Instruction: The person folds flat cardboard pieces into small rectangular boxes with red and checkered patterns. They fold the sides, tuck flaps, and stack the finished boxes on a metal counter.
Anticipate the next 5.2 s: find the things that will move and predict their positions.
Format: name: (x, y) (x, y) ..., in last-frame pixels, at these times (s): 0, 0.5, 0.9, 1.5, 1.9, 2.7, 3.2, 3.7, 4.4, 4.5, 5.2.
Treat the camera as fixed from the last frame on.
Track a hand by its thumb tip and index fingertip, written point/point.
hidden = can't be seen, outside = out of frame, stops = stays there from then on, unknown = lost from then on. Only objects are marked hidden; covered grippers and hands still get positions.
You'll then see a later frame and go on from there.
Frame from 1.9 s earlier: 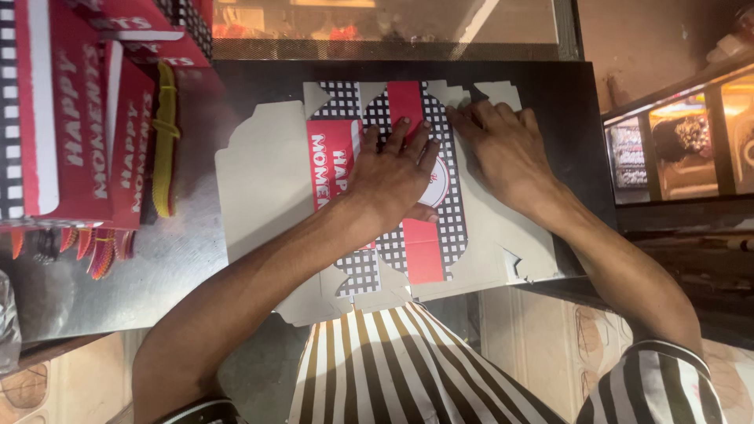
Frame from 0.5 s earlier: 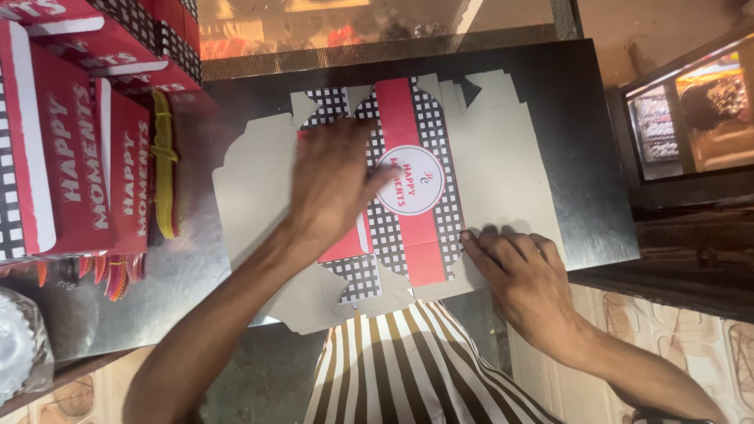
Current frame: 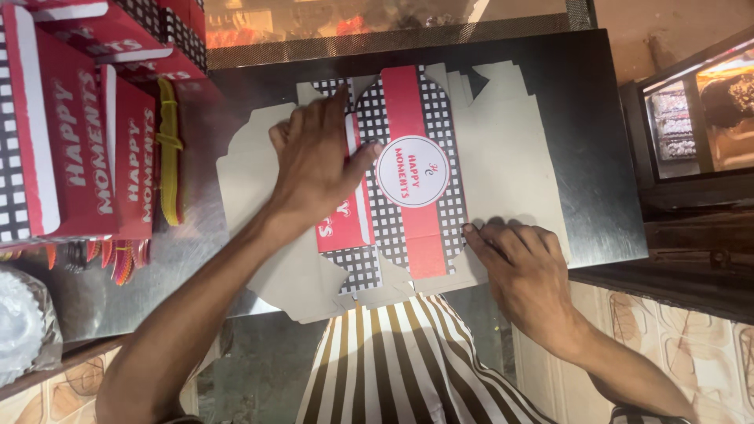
red and checkered cardboard box blank: (383, 188) (391, 185) (438, 173) (426, 171) (422, 169) (422, 168) (421, 166) (422, 168) (437, 169) (438, 169) (427, 165)
left hand: (380, 147)/(341, 85) (420, 80)/(443, 104) (496, 217)/(497, 195) (492, 243)/(472, 216) (486, 229)/(467, 220) (485, 229)/(464, 223) (486, 229)/(472, 210) (478, 228)/(470, 213) (500, 225)/(490, 222) (497, 217)/(493, 217) (440, 244)/(423, 231)
right hand: (499, 265)/(470, 230) (498, 266)/(474, 233) (566, 240)/(590, 212) (536, 246)/(531, 221) (513, 228)/(532, 169) (545, 224)/(586, 149) (502, 229)/(591, 136) (545, 220)/(604, 141) (492, 255)/(475, 239) (489, 260)/(474, 240) (454, 252)/(479, 174)

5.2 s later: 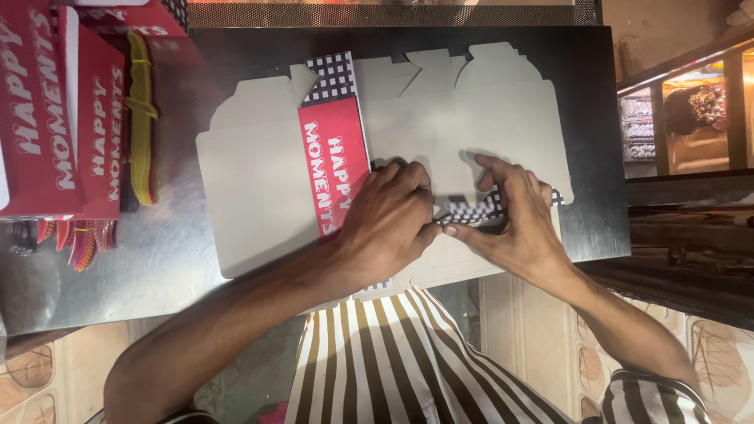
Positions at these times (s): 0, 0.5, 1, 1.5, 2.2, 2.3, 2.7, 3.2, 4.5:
red and checkered cardboard box blank: (424, 147) (423, 146) (413, 147) (412, 136) (421, 133) (418, 134) (410, 133) (412, 134) (419, 128)
left hand: (435, 231)/(418, 217) (433, 233)/(419, 221) (362, 270)/(334, 231) (362, 242)/(359, 191) (364, 236)/(365, 226) (365, 234)/(368, 224) (357, 255)/(353, 222) (378, 214)/(351, 213) (318, 262)/(328, 224)
right hand: (448, 239)/(478, 159) (464, 227)/(485, 140) (480, 228)/(493, 209) (499, 198)/(513, 189) (441, 242)/(438, 194) (439, 233)/(433, 197) (442, 236)/(434, 207) (409, 219)/(444, 169) (459, 202)/(467, 182)

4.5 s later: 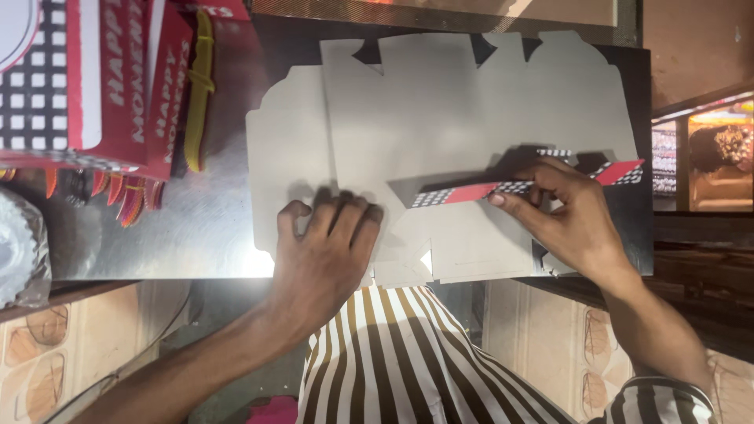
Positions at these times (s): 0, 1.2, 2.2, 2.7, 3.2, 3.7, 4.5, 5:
red and checkered cardboard box blank: (471, 127) (461, 120) (513, 51) (453, 101) (431, 120) (408, 146) (395, 146) (392, 139)
left hand: (353, 244)/(370, 208) (365, 228)/(341, 219) (347, 36)/outside unknown
right hand: (499, 204)/(508, 186) (383, 224)/(401, 194) (492, 262)/(519, 250) (689, 158)/outside (558, 230)/(579, 224) (541, 237)/(533, 202) (519, 211)/(554, 163) (536, 205)/(575, 143)

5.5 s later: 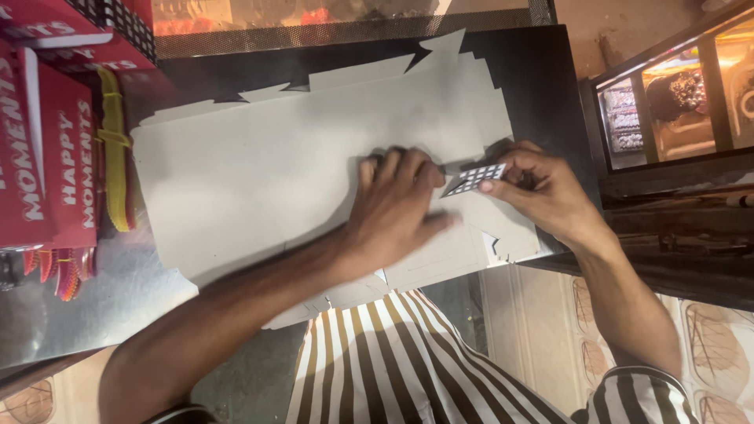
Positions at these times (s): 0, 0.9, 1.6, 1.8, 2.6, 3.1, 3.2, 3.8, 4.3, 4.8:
red and checkered cardboard box blank: (324, 163) (337, 166) (339, 156) (342, 151) (371, 140) (367, 144) (371, 141) (369, 142) (372, 133) (376, 136)
left hand: (453, 227)/(431, 186) (376, 238)/(367, 206) (394, 211)/(362, 180) (382, 209)/(366, 181) (353, 235)/(352, 199) (365, 228)/(344, 217) (364, 224)/(342, 218) (351, 222)/(341, 211) (332, 272)/(324, 220) (315, 273)/(304, 243)
right hand: (483, 187)/(490, 185) (446, 236)/(444, 196) (418, 205)/(456, 132) (441, 194)/(460, 131) (468, 211)/(490, 196) (396, 217)/(400, 189) (392, 213)/(398, 174) (396, 207)/(395, 156) (419, 198)/(428, 182) (374, 260)/(366, 215)

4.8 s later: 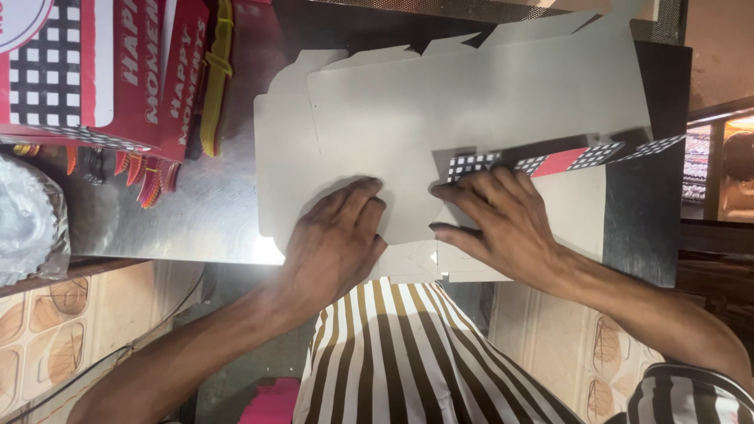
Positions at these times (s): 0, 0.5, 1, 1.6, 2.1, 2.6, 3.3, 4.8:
red and checkered cardboard box blank: (477, 115) (477, 112) (476, 114) (467, 104) (449, 118) (463, 124) (471, 123) (472, 116)
left hand: (377, 237)/(374, 205) (377, 213)/(351, 204) (378, 213)/(353, 193) (372, 234)/(365, 219) (422, 262)/(448, 237) (435, 225)/(447, 222) (426, 242)/(417, 228) (427, 221)/(424, 202)
right hand: (438, 239)/(442, 193) (424, 196)/(449, 188) (418, 202)/(448, 159) (455, 202)/(452, 187) (534, 159)/(525, 151) (497, 242)/(503, 219) (465, 249)/(478, 232) (520, 246)/(524, 202)

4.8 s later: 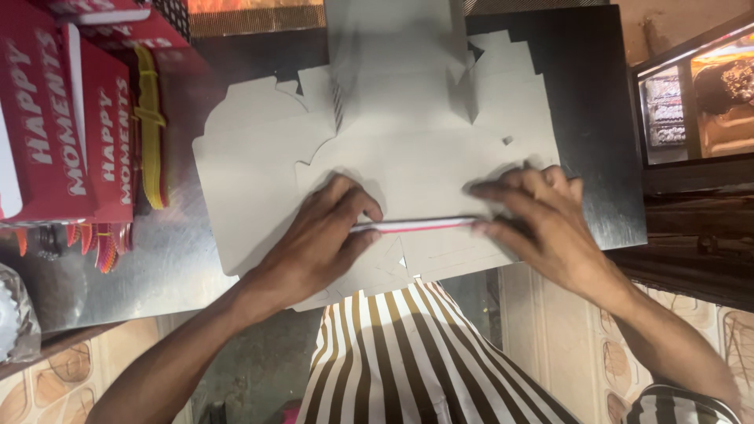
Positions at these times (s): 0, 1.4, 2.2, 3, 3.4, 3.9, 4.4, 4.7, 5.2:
red and checkered cardboard box blank: (403, 124) (376, 111) (405, 102) (389, 112) (390, 102) (386, 103) (414, 93) (414, 93) (422, 95)
left hand: (378, 235)/(373, 217) (361, 186)/(353, 176) (415, 180)/(410, 170) (385, 137)/(378, 129) (317, 63)/(321, 49) (321, 51)/(328, 42) (319, 55)/(330, 35) (327, 61)/(332, 43) (349, 60)/(342, 50)
right hand: (478, 240)/(474, 196) (467, 171)/(473, 139) (439, 177)/(443, 160) (475, 118)/(481, 104) outside (406, 13)/outside (363, 15)/(354, 6) (363, 16)/(353, 3) (362, 52)/(349, 35)

